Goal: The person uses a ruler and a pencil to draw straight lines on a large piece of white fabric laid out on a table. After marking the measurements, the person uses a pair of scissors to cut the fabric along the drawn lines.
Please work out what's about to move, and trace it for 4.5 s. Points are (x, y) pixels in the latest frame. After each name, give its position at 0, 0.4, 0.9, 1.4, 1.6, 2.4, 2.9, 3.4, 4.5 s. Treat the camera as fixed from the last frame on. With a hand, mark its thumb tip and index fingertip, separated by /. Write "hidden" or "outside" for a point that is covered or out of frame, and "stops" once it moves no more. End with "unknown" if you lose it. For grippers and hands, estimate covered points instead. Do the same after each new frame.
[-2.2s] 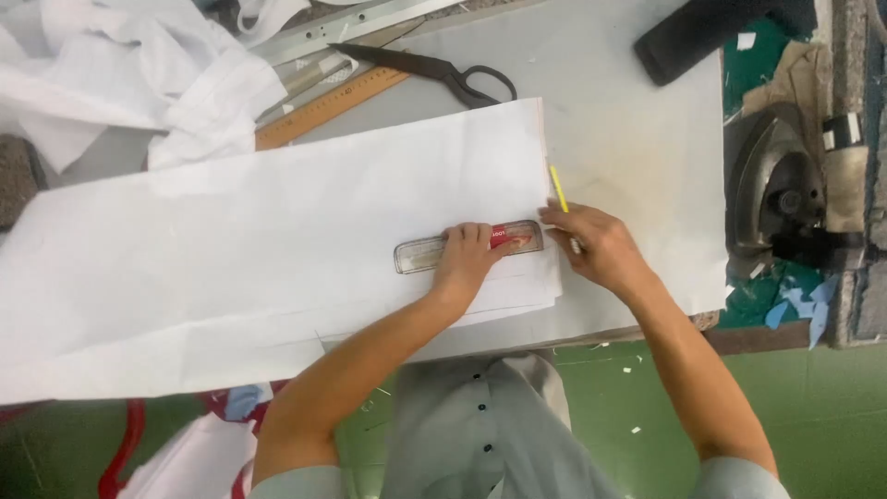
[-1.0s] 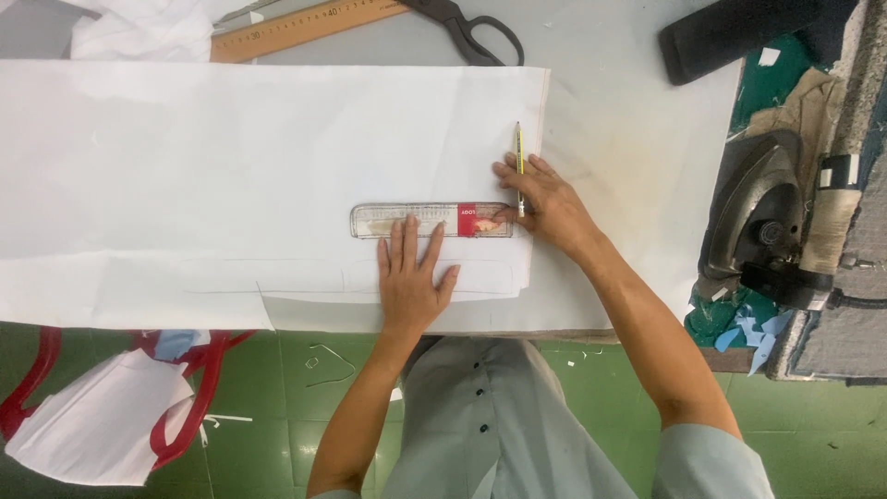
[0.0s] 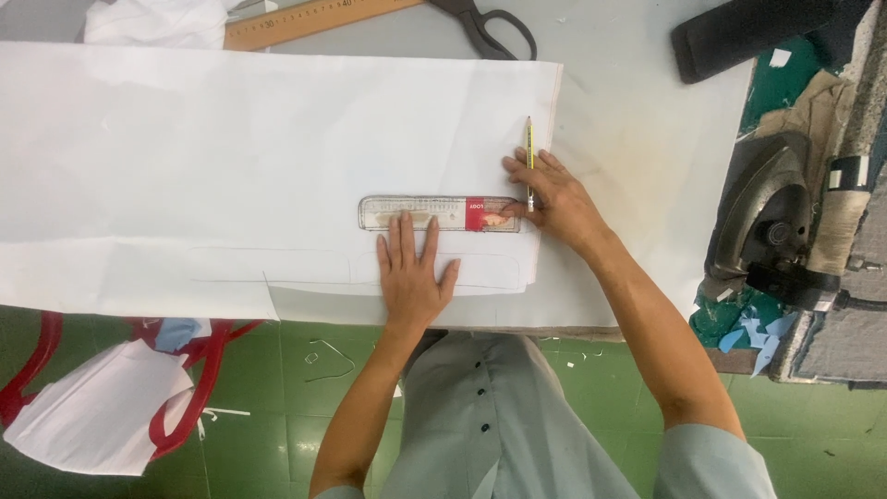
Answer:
small ruler template with red label: (439, 213) (440, 214) (440, 215) (440, 215) (440, 216) (419, 219) (429, 213) (447, 215) (303, 222)
yellow pencil: (529, 164) (530, 164) (531, 163) (531, 163) (530, 164) (342, 199) (462, 185) (396, 254) (512, 211)
large white fabric sheet: (266, 180) (266, 180) (266, 180) (266, 180) (266, 180) (266, 180) (266, 180) (266, 180) (222, 182)
left hand: (457, 261)/(437, 220) (457, 260)/(434, 219) (457, 260)/(433, 218) (458, 261)/(433, 219) (458, 259)/(432, 218) (462, 261)/(444, 215) (453, 256)/(446, 216) (402, 212)/(449, 224) (354, 280)/(338, 237)
right hand: (504, 213)/(512, 181) (504, 212)/(511, 182) (506, 214)/(513, 183) (504, 214)/(512, 182) (503, 213)/(510, 181) (328, 210)/(348, 209) (452, 198)/(450, 189) (377, 251)/(375, 243) (484, 226)/(496, 207)

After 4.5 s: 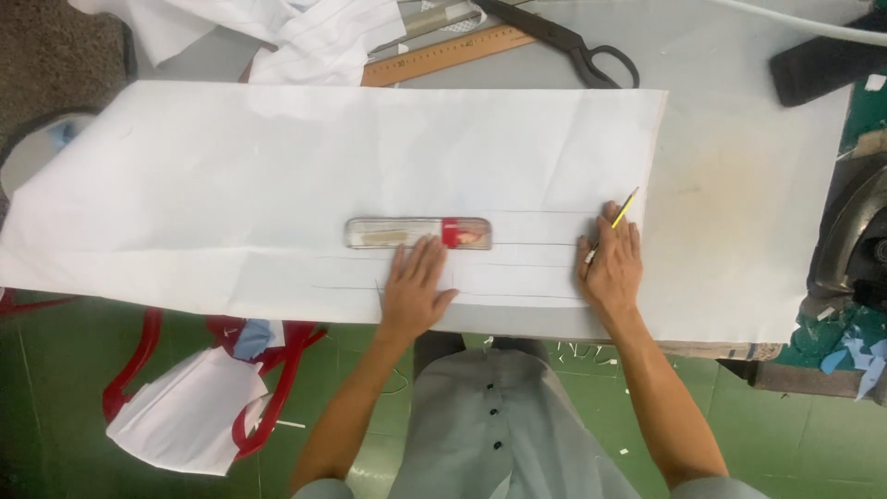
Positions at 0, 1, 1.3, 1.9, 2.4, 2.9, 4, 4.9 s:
small ruler template with red label: (419, 233) (385, 222) (385, 225) (384, 223) (383, 220) (389, 223) (383, 224) (380, 224)
yellow pencil: (614, 225) (469, 223) (468, 220) (373, 193) (465, 222) (356, 271) (463, 170) (468, 171)
left hand: (461, 287)/(450, 247) (438, 278)/(418, 235) (438, 277)/(421, 236) (441, 272)/(432, 229) (434, 265)/(434, 234) (383, 227)/(432, 226) (413, 251)/(429, 229) (404, 263)/(387, 227)
right hand: (584, 238)/(599, 221) (455, 241)/(454, 224) (461, 228)/(449, 214) (363, 199)/(364, 192) (460, 225)/(462, 226) (347, 271)/(345, 265) (441, 223)/(448, 180) (440, 223)/(453, 181)

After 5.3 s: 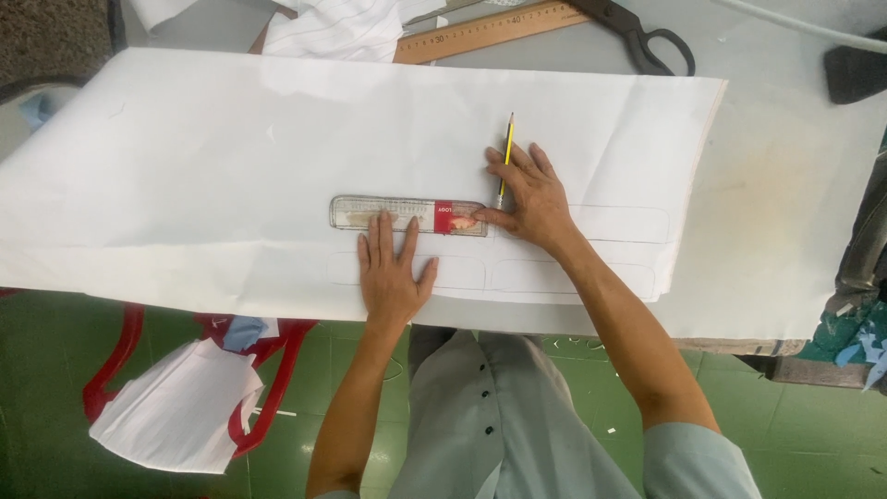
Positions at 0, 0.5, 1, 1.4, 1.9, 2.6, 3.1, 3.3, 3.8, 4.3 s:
yellow pencil: (506, 159) (506, 158) (507, 159) (507, 159) (505, 159) (316, 198) (362, 182) (477, 185) (365, 252) (598, 274)
left hand: (434, 259)/(416, 219) (384, 239)/(346, 206) (389, 238)/(346, 205) (432, 259)/(410, 220) (431, 258)/(412, 219) (430, 259)/(418, 218) (428, 259)/(420, 220) (414, 255)/(419, 223) (374, 216)/(417, 224) (373, 209)/(421, 218)
right hand: (473, 216)/(490, 171) (473, 215)/(489, 169) (474, 215)/(489, 171) (474, 215)/(490, 169) (480, 205)/(486, 167) (301, 202)/(320, 205) (352, 195)/(357, 192) (462, 194)/(463, 191) (352, 251)/(348, 243) (593, 273)/(590, 259)

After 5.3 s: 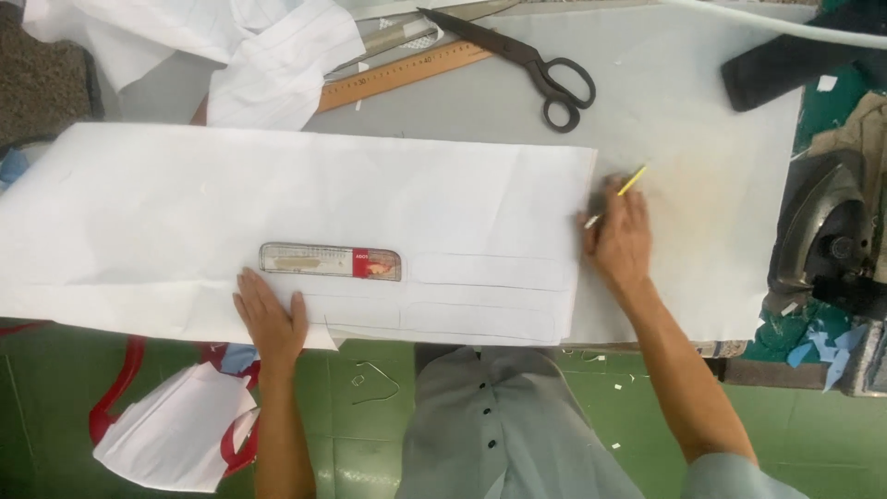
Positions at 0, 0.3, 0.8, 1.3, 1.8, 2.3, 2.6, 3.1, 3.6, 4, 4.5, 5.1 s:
small ruler template with red label: (331, 262) (360, 257) (489, 237) stops
yellow pencil: (617, 194) (605, 211) (579, 232) (580, 228) (636, 210) (577, 210) (576, 212) (500, 208) (507, 215) (589, 248) (480, 278) (606, 266)
large white fabric sheet: (284, 233) (292, 232) (311, 234) stops
left hand: (297, 296)/(255, 271) (345, 268)/(315, 241) (472, 251)/(447, 228) (473, 257)/(443, 233) (534, 287)/(518, 252) (540, 283)/(521, 242) (537, 281)/(520, 241) (540, 284)/(527, 246) (544, 281)/(540, 245) (524, 272)/(540, 246) (484, 240)/(541, 243) (468, 234)/(522, 236)
right hand: (585, 213)/(607, 182) (568, 227)/(593, 208) (549, 261)/(564, 234) (554, 251)/(562, 231) (635, 217)/(627, 198) (573, 212)/(557, 203) (573, 213)/(556, 205) (496, 213)/(490, 211) (503, 218)/(499, 214) (584, 249)/(584, 248) (462, 277)/(460, 271) (601, 269)/(600, 263)

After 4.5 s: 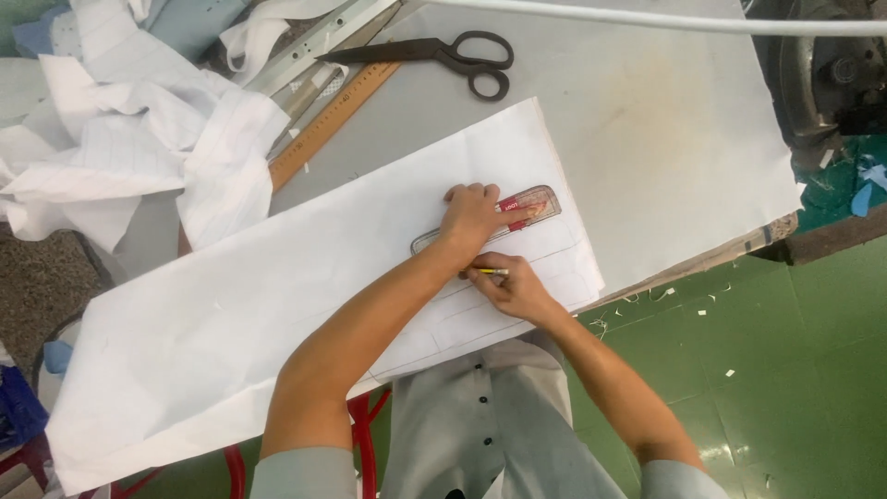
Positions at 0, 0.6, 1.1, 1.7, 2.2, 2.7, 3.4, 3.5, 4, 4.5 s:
yellow pencil: (485, 270) (605, 203) (535, 151) (538, 152) (539, 152) (539, 152) (538, 150) (535, 139) (399, 240) (399, 235)
left hand: (475, 233)/(530, 211) (461, 234)/(514, 212) (522, 235)/(532, 215) (517, 259)/(491, 232) (516, 260)/(487, 232) (518, 259)/(483, 232) (519, 260)/(482, 233) (518, 259)/(482, 233) (522, 262)/(490, 227) (517, 260)/(491, 226)
right hand: (467, 277)/(463, 272) (601, 208)/(597, 203) (540, 195)/(527, 167) (537, 200)/(527, 171) (535, 201)/(529, 171) (535, 200)/(529, 171) (532, 200)/(524, 171) (525, 162)/(513, 151) (395, 256)/(402, 246) (390, 251)/(397, 240)

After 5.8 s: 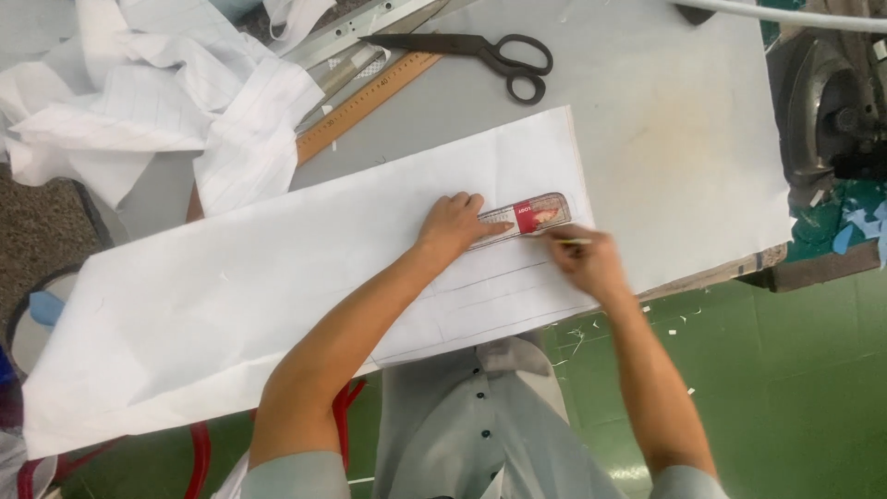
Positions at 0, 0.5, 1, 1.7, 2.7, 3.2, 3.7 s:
small ruler template with red label: (502, 222) (475, 234) (362, 277) (347, 271) (351, 268) stops
yellow pencil: (563, 240) (566, 207) (485, 229) (412, 230) (320, 253) (431, 259) (329, 319)
large white fabric sheet: (326, 277) (316, 284) (314, 287) (281, 296) stops
left hand: (472, 237)/(509, 223) (520, 271)/(501, 231) (427, 304)/(400, 271) (421, 293)/(389, 261) (425, 291)/(401, 258) (397, 292)/(401, 265) (354, 270)/(399, 262)
right hand: (551, 242)/(547, 233) (557, 221)/(555, 205) (474, 245)/(469, 229) (409, 241)/(395, 226) (311, 258)/(315, 256) (425, 262)/(430, 261) (310, 322)/(311, 316)

